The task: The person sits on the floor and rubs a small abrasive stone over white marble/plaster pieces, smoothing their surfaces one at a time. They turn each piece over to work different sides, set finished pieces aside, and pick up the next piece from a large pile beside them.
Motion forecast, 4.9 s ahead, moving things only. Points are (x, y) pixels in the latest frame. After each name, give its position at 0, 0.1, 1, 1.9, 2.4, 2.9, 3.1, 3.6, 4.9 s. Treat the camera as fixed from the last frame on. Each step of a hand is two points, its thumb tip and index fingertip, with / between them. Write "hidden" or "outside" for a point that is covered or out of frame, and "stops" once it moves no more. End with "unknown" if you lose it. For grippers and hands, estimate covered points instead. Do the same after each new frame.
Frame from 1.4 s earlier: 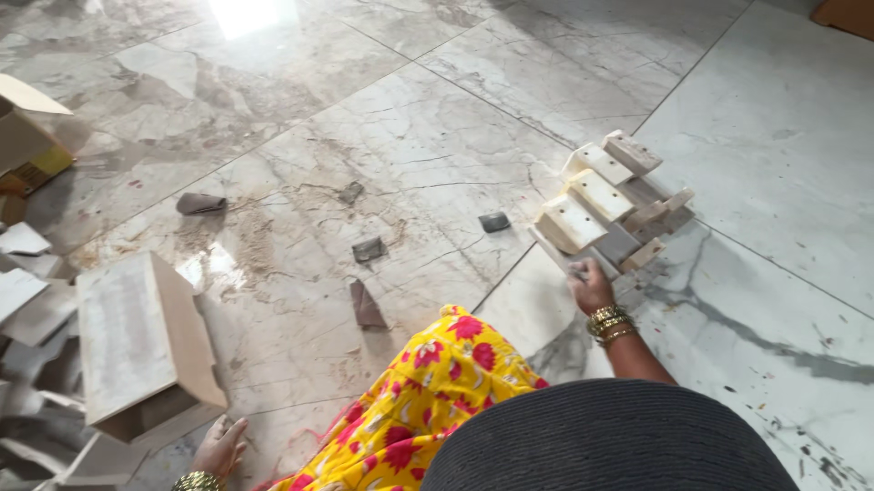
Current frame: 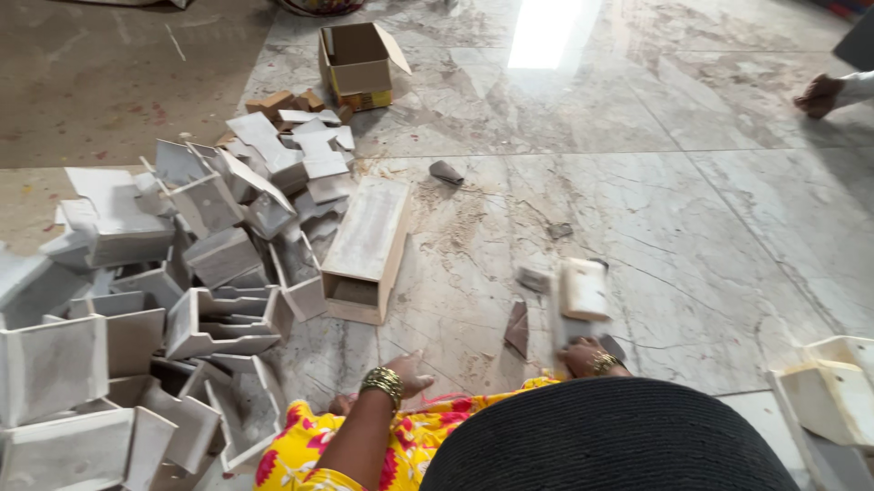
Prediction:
white wooden holder with two-holed block: (583, 306) (545, 293) (460, 313) stops
dark brown sandpaper pad: (610, 346) (585, 331) hidden (493, 356) (473, 383) (507, 375) (480, 383) (469, 392) hidden
gray folded sandpaper piece: (533, 280) (451, 252) stops
left hand: (435, 379)/(421, 346) (434, 383)/(420, 350) (433, 408)/(420, 381) (456, 477)/(448, 470) (434, 407)/(438, 385) (447, 411)/(442, 391) (450, 409)/(442, 390) (443, 404)/(438, 390) (476, 458)/(473, 399)
right hand: (565, 376)/(559, 362) (547, 367)/(540, 353) (496, 346)/(487, 300) (496, 361)/(481, 347) (470, 414)/(471, 377) (485, 422)/(486, 381) (472, 419)/(464, 383) (473, 412)/(468, 379) (461, 374)/(468, 337)

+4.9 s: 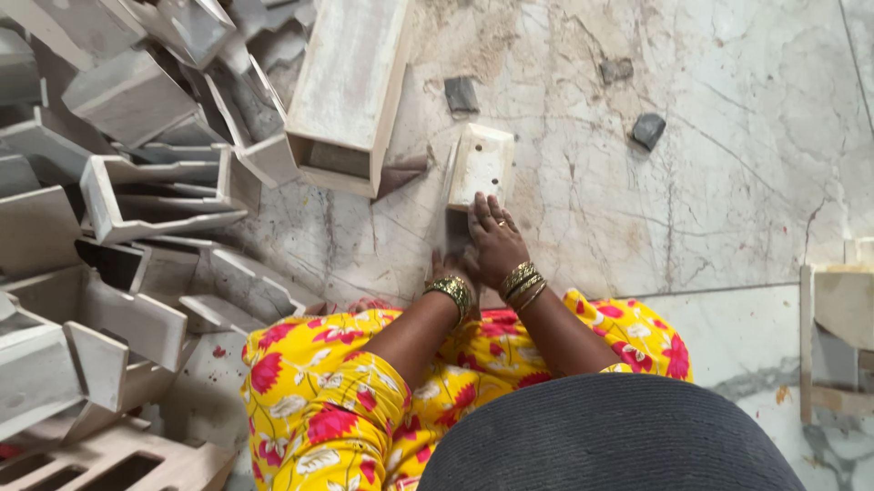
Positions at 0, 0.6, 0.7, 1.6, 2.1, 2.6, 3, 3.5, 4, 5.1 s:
white wooden holder with two-holed block: (477, 188) (471, 189) (472, 189) (474, 191) (474, 189) (476, 187) (477, 186) (475, 189) (469, 184) (476, 170)
dark brown sandpaper pad: hidden hidden hidden (462, 241) (445, 240) (443, 240) (489, 220) (544, 197) hidden hidden
left hand: (474, 319)/(474, 261) (485, 319)/(484, 258) (486, 317)/(481, 258) (458, 299)/(439, 270) (460, 305)/(441, 284) (462, 304)/(445, 289) (456, 302)/(444, 293) (466, 282)/(463, 244) (478, 291)/(494, 253) (486, 283)/(486, 243)
right hand: (465, 242)/(477, 200) (462, 238)/(484, 237) (458, 237)/(481, 229) (480, 250)/(467, 243) (448, 257)/(429, 235) (444, 253)/(426, 236) (447, 244)/(435, 212) (543, 195)/(540, 189) (455, 134)/(469, 105) (440, 201)/(442, 171)

